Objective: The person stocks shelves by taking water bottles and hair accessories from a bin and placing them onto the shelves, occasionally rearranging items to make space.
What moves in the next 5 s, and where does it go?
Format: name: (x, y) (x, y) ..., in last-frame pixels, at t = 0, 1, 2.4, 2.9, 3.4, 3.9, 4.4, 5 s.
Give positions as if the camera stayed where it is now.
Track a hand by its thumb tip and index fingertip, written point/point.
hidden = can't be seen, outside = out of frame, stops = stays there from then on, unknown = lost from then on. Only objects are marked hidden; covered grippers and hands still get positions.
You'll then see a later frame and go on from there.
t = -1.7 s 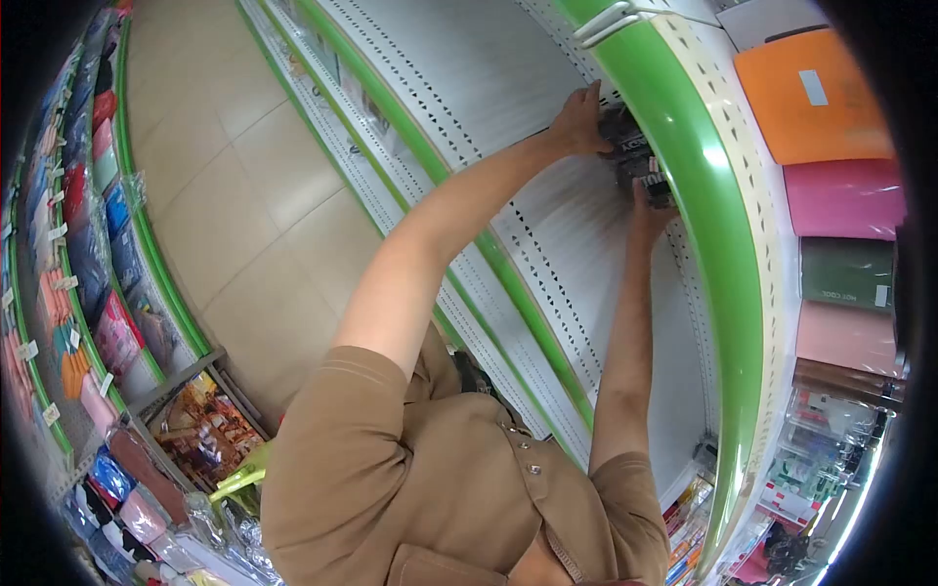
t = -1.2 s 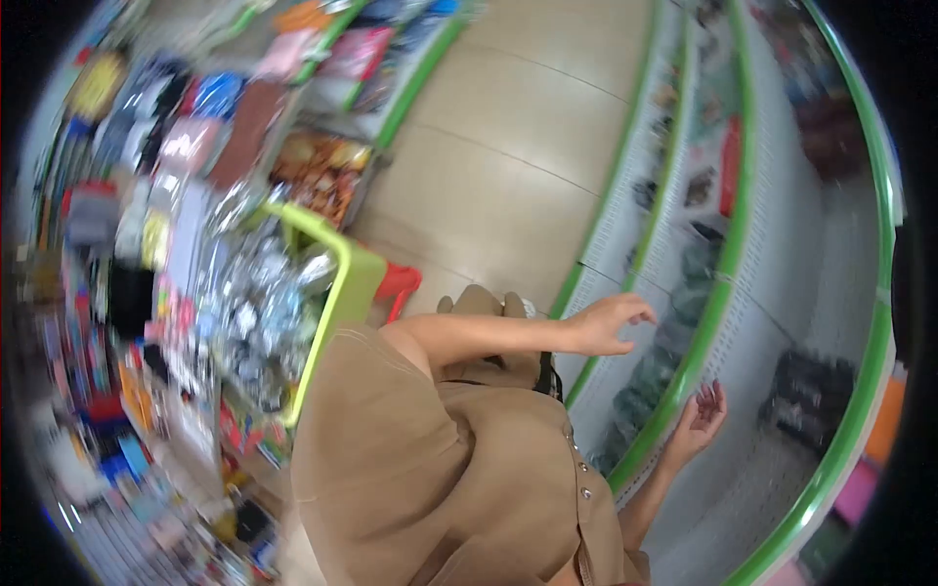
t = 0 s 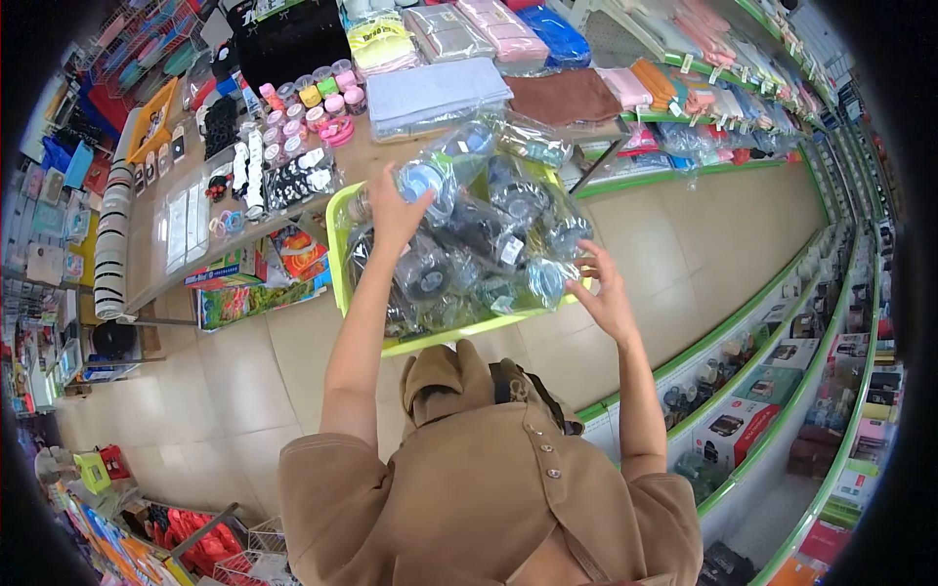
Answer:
clear bottle with blue lid: (447, 164) (461, 138) (710, 383) (732, 508) (732, 554) outside outside hidden
clear olive-tinted bottle: (533, 142) (512, 133) (696, 486) outside hidden hidden hidden hidden
left hand: (427, 190)/(391, 163) (440, 179)/(399, 156) (727, 343)/(753, 307) (744, 480)/(772, 463) (739, 536)/(760, 524) outside (704, 581)/(712, 583) (706, 566)/(710, 566)
right hand: (568, 284)/(581, 243) (528, 150)/(525, 111) (689, 482)/(696, 505) outside outside outside outside (651, 578)/outside

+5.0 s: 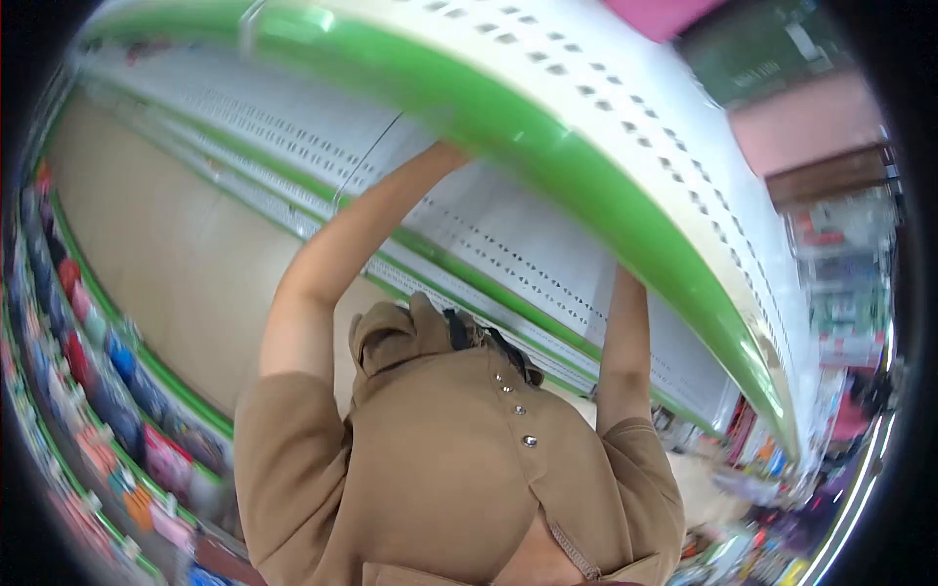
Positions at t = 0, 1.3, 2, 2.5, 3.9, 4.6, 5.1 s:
clear bottle with pink-beige lid: hidden hidden outside outside outside outside (566, 563)
left hand: (518, 130)/(514, 107) (529, 574)/(530, 576) (527, 579)/(522, 581) outside outside outside (568, 552)/(561, 550)
right hand: (567, 224)/(579, 186) outside outside outside outside outside outside

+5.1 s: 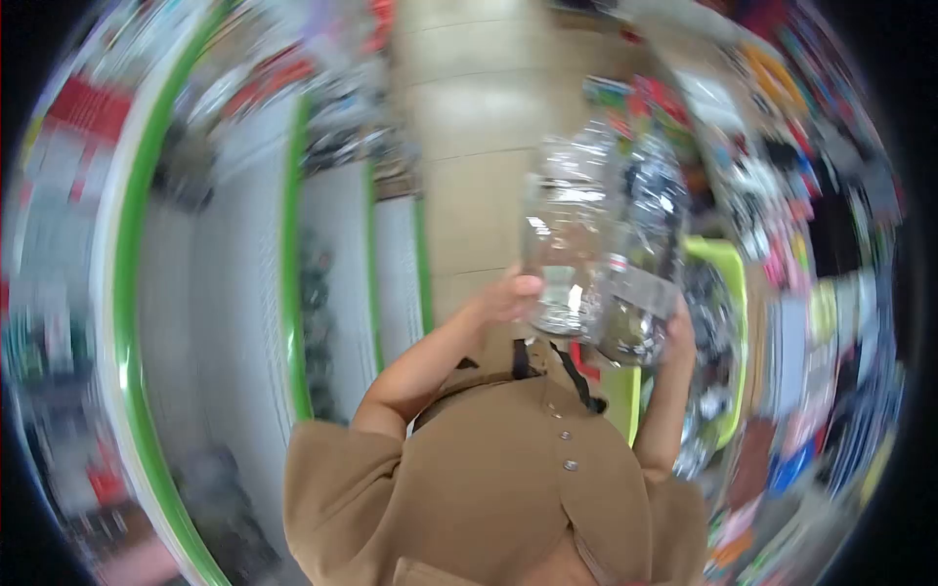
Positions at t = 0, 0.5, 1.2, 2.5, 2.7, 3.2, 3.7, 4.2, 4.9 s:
clear bottle with pink-beige lid: (566, 242) (337, 275) (326, 498) (204, 295) (198, 238) (190, 221) (187, 239) stops
smoky bottle with dark flip lid: (642, 249) (424, 224) (231, 420) hidden hidden (198, 419) (198, 419) (210, 426) hidden
left hand: (535, 284)/(551, 254) (338, 322)/(355, 271) (367, 518)/(346, 484) (220, 299)/(196, 307) (210, 236)/(180, 256) (202, 217)/(173, 249) (239, 283)/(200, 298) (210, 418)/(199, 419) (560, 296)/(570, 267)
right hand: (668, 323)/(652, 274) (467, 246)/(453, 214) (229, 433)/(198, 379) (283, 242)/(275, 210) (333, 219)/(330, 191) (354, 177)/(352, 158) (384, 206)/(383, 190) (404, 292)/(399, 273) (692, 371)/(713, 359)

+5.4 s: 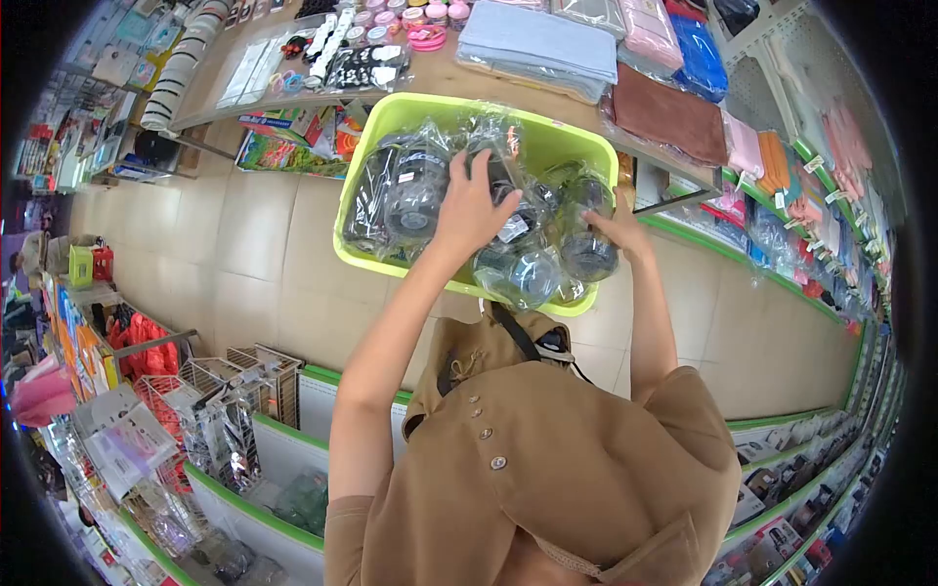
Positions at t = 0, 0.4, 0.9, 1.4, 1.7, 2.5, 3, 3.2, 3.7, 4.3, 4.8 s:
tall black bottle in wrap: (495, 183) (503, 185) (457, 210) (255, 511) (304, 581) outside outside outside outside outside outside
smoky clear bottle with black screw cap: (588, 230) (592, 230) (563, 195) (280, 401) (278, 552) hidden hidden hidden hidden outside outside
left hand: (517, 197)/(482, 148) (524, 204)/(471, 149) (451, 280)/(413, 185) (336, 500)/(270, 448) (344, 574)/(326, 557) outside outside outside outside outside (355, 573)/outside
right hand: (582, 216)/(611, 189) (598, 219)/(605, 209) (605, 236)/(579, 186) (328, 405)/(302, 336) (292, 540)/(269, 510) outside outside outside outside outside (329, 573)/(308, 580)

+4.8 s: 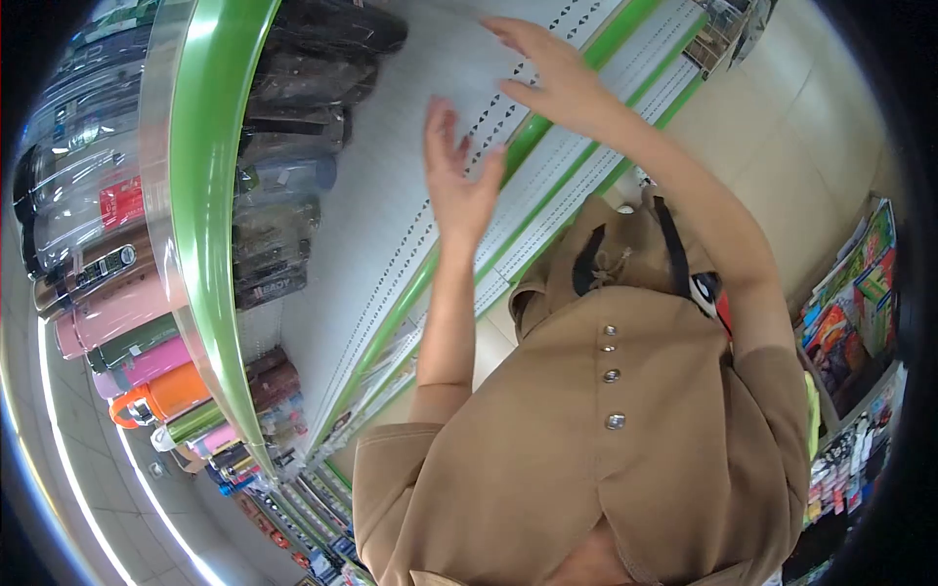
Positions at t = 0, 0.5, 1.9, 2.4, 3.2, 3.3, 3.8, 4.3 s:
wide dark bottle with black lid: hidden hidden (752, 481) (718, 508) (703, 515) (700, 515) (700, 509) (722, 472)
large smoky bottle with grey-blue lid: hidden hidden (789, 463) (788, 429) (785, 436) (785, 433) (780, 454) (789, 435)
left hand: (501, 151)/(440, 104) (722, 306)/(757, 290) (789, 450)/(818, 445) (777, 428)/(820, 417) (772, 449)/(812, 410) (773, 447)/(811, 407) (784, 442)/(778, 426) (740, 432)/(786, 379)
right hand: (506, 82)/(491, 23) (757, 335)/(778, 328) (748, 509)/(752, 492) (702, 531)/(723, 509) (688, 537)/(706, 520) (685, 538)/(702, 521) (688, 533)/(704, 512) (731, 498)/(747, 460)

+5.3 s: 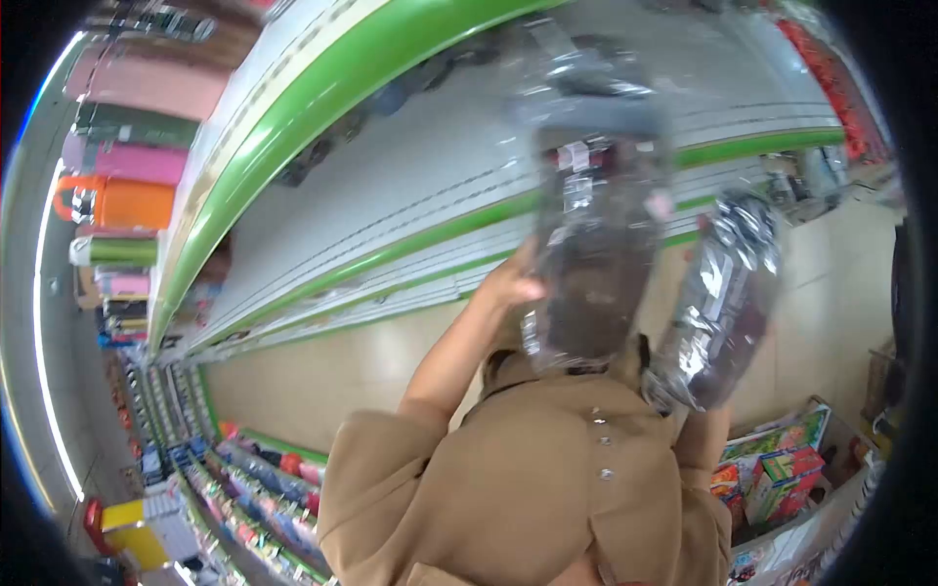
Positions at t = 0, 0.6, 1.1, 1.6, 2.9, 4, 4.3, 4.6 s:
wide dark bottle with black lid: (718, 305) (633, 48) hidden hidden hidden hidden hidden hidden
large smoky bottle with grey-blue lid: (591, 212) (451, 259) (409, 276) (424, 269) (261, 202) hidden hidden hidden
left hand: (536, 296)/(574, 218) (487, 322)/(515, 269) (455, 342)/(492, 291) (426, 316)/(439, 261) (277, 198)/(237, 213) (272, 217)/(257, 214) (317, 188)/(292, 164) (389, 138)/(368, 104)
right hand: (740, 314)/(720, 278) (632, 19)/outside outside (547, 90)/(543, 50) (308, 264)/(293, 224) (436, 116)/(470, 80) (496, 53)/(547, 32) (506, 31)/(552, 5)

